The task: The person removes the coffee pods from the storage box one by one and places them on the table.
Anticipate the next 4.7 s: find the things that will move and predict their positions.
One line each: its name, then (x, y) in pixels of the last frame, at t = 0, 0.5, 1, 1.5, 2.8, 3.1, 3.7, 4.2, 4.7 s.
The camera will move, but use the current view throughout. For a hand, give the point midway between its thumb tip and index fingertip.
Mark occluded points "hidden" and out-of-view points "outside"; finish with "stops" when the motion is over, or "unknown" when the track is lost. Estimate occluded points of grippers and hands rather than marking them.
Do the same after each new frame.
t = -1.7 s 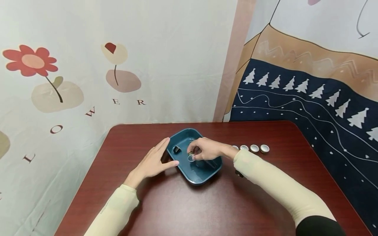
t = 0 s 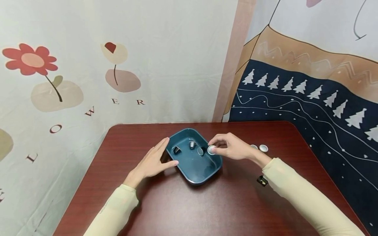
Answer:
dark coffee pod with silver lid: (211, 149) (222, 151) (231, 152) (236, 154) (243, 161) (241, 162) (237, 159) stops
right hand: (204, 150) (214, 150) (224, 151) (230, 154) (237, 164) (235, 164) (230, 162) stops

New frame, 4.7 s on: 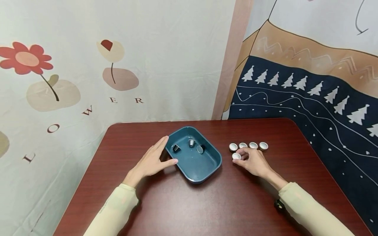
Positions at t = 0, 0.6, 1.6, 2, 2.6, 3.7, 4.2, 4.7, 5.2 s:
right hand: (230, 158) (230, 157) (230, 157) (232, 158) (236, 152) (212, 146) (202, 148) (195, 151) (190, 153)

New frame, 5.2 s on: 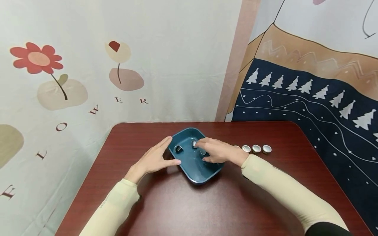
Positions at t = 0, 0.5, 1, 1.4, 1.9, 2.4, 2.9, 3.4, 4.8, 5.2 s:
dark coffee pod with silver lid: (203, 151) (203, 151) (202, 151) (203, 152) (204, 152) (201, 152) (200, 151) (201, 149) (212, 149) (218, 149)
right hand: (193, 154) (193, 154) (195, 152) (196, 153) (197, 154) (195, 154) (194, 153) (194, 151) (206, 153) (211, 152)

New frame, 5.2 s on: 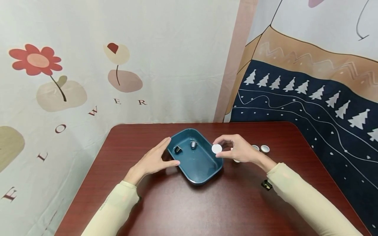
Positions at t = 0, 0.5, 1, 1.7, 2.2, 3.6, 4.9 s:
dark coffee pod with silver lid: (217, 149) (224, 149) (232, 150) (243, 152) (250, 154) (250, 159) (248, 158)
right hand: (210, 152) (217, 152) (226, 153) (236, 154) (243, 156) (242, 161) (241, 160)

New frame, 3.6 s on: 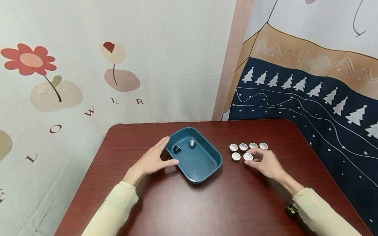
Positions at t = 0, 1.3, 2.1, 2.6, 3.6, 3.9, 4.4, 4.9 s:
right hand: (241, 159) (240, 158) (239, 158) (240, 158) (243, 158) (245, 157) (246, 152) (237, 146)

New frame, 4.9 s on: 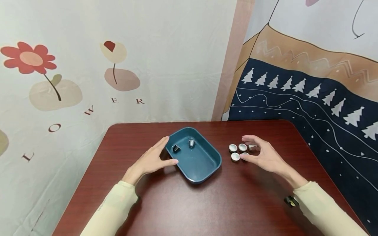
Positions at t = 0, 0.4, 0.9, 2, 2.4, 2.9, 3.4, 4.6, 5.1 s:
silver-grey coffee pod: (191, 144) (191, 144) (191, 144) (191, 144) (191, 144) (191, 144) (191, 144) (188, 152) (189, 152)
right hand: (237, 146) (225, 143) (212, 142) (189, 144) (186, 144) (185, 144) (183, 146) (180, 156) (181, 155)

